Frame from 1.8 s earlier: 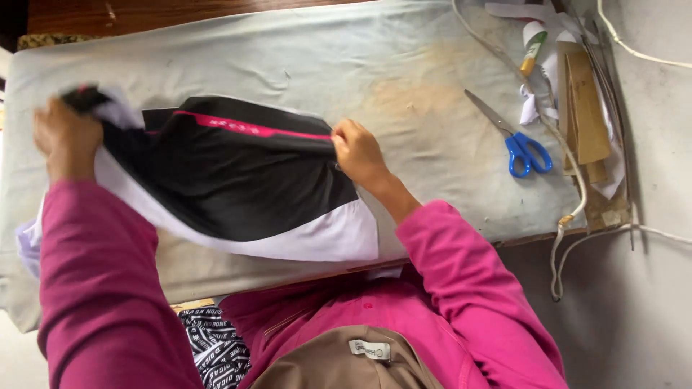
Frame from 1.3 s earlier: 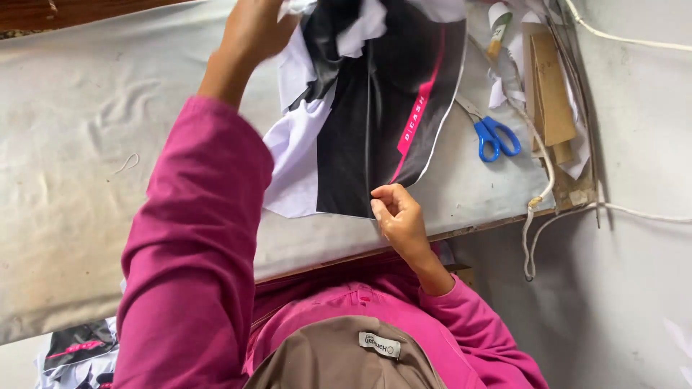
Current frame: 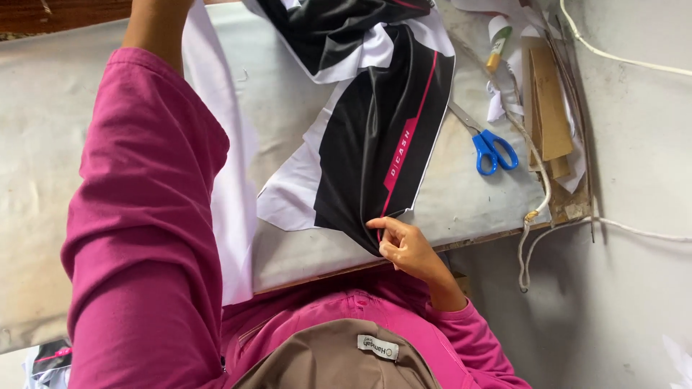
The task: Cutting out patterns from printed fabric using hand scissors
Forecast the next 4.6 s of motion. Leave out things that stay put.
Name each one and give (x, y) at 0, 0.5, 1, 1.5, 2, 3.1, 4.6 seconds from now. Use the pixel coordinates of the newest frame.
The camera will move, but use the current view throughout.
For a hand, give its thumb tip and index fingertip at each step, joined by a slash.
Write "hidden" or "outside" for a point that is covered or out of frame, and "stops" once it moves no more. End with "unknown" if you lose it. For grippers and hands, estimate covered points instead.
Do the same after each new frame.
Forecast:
black, white and pink printed fabric: (368, 124) (372, 137) (371, 137) (361, 137) (338, 135) (352, 155) (356, 131)
right hand: (383, 247)/(369, 225) (385, 246)/(371, 224) (384, 245)/(369, 225) (396, 210)/(385, 207) (407, 183)/(393, 179) (436, 173)/(446, 161) (411, 70)/(434, 40)

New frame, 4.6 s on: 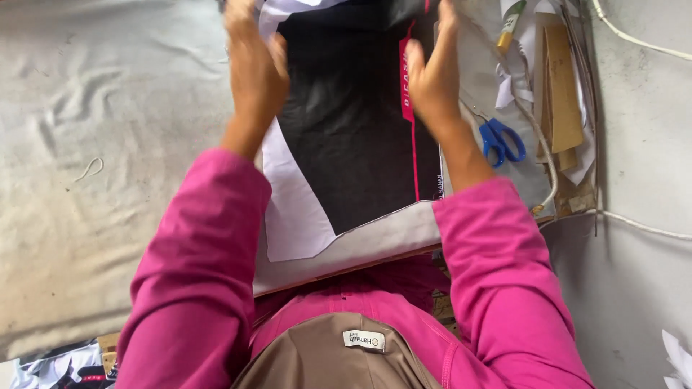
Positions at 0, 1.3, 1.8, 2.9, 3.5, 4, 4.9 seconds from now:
black, white and pink printed fabric: (351, 119) (353, 144) stops
blue-handled scissors: (489, 125) (390, 304) (360, 299) (352, 287) (355, 286) (346, 274) (349, 262)
left hand: (279, 47)/(263, 16) (302, 204)/(286, 172) (298, 201)/(283, 168) stops
right hand: (413, 49)/(441, 13) (400, 331)/(396, 328) (359, 327)/(364, 332) (352, 311)/(354, 319) (353, 311)/(360, 322) (343, 294)/(347, 307) (345, 285)/(352, 296)

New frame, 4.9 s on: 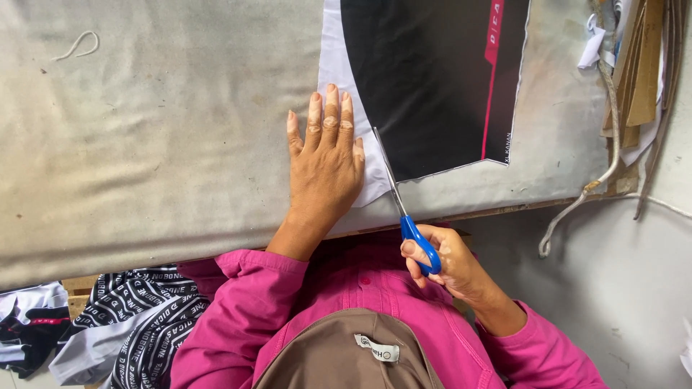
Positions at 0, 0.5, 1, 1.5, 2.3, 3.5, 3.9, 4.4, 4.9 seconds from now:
blue-handled scissors: (407, 219) (402, 204) (405, 203) (398, 189) (391, 170) (378, 146) (374, 139) (367, 126) (364, 113)
right hand: (401, 244)/(405, 257) (399, 230)/(403, 242) (399, 229)/(407, 241) (392, 215)/(399, 228) (385, 188)/(390, 208) (372, 161)/(376, 186) (366, 153)/(370, 179) (359, 136)/(360, 167) (355, 121)/(355, 154)

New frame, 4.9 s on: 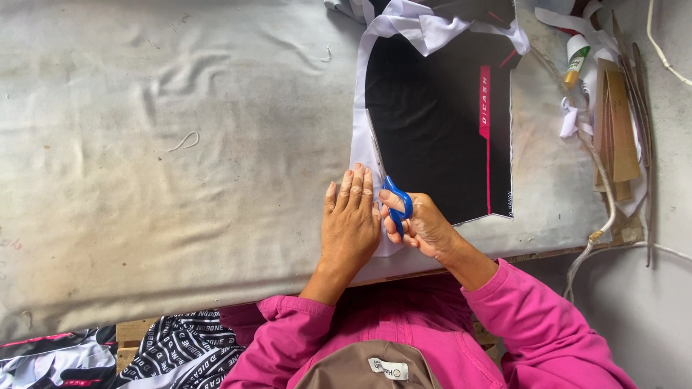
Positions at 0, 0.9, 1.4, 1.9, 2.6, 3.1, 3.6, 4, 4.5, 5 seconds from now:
black, white and pink printed fabric: (436, 119) (436, 119) (436, 119) (436, 119) (436, 119) (436, 119) (436, 119) (439, 130) (472, 147) (451, 161)
blue-handled scissors: (388, 182) (382, 170) (375, 161) (372, 155) (371, 145) (371, 143) (512, 167) (551, 170) (551, 170) (563, 195)
left hand: (375, 206)/(370, 171) (369, 215)/(366, 180) (367, 218)/(365, 183) (363, 219)/(362, 184) (363, 223)/(360, 185) (363, 223)/(360, 185) (369, 216)/(360, 197) (368, 213)/(365, 213) (343, 295)/(339, 297) (326, 319)/(322, 317)
right hand: (381, 187)/(381, 213) (375, 176)/(374, 202) (368, 168)/(366, 191) (366, 160)/(363, 185) (364, 150)/(360, 175) (364, 147)/(361, 171) (508, 192)/(509, 187) (500, 201)/(508, 198) (542, 249)/(531, 241) (570, 211)/(585, 191)

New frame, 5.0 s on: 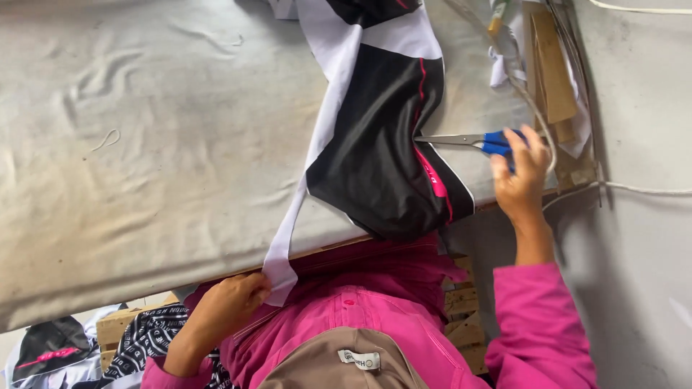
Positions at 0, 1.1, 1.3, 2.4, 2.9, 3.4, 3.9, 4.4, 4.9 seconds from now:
black, white and pink printed fabric: (373, 124) (358, 99) (338, 104) stops
blue-handled scissors: (486, 140) (520, 115) stops
left hand: (266, 293)/(265, 293) (249, 40)/(251, 25) (206, 32)/(197, 32) unknown
right hand: (496, 156)/(506, 133) (441, 162)/(444, 162) (441, 160)/(444, 159) (448, 170)/(454, 167) stops

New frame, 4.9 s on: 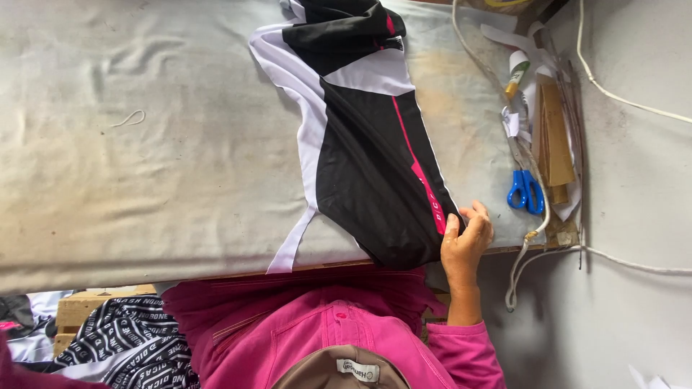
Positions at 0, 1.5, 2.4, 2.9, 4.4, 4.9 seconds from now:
blue-handled scissors: (522, 175) (522, 175) (522, 192) (376, 259) (330, 227) (327, 218)
right hand: (454, 216)/(462, 214) (459, 123)/(468, 100) (522, 215)/(531, 211) (394, 281)/(378, 287) (327, 240)/(333, 256) (324, 230)/(329, 248)

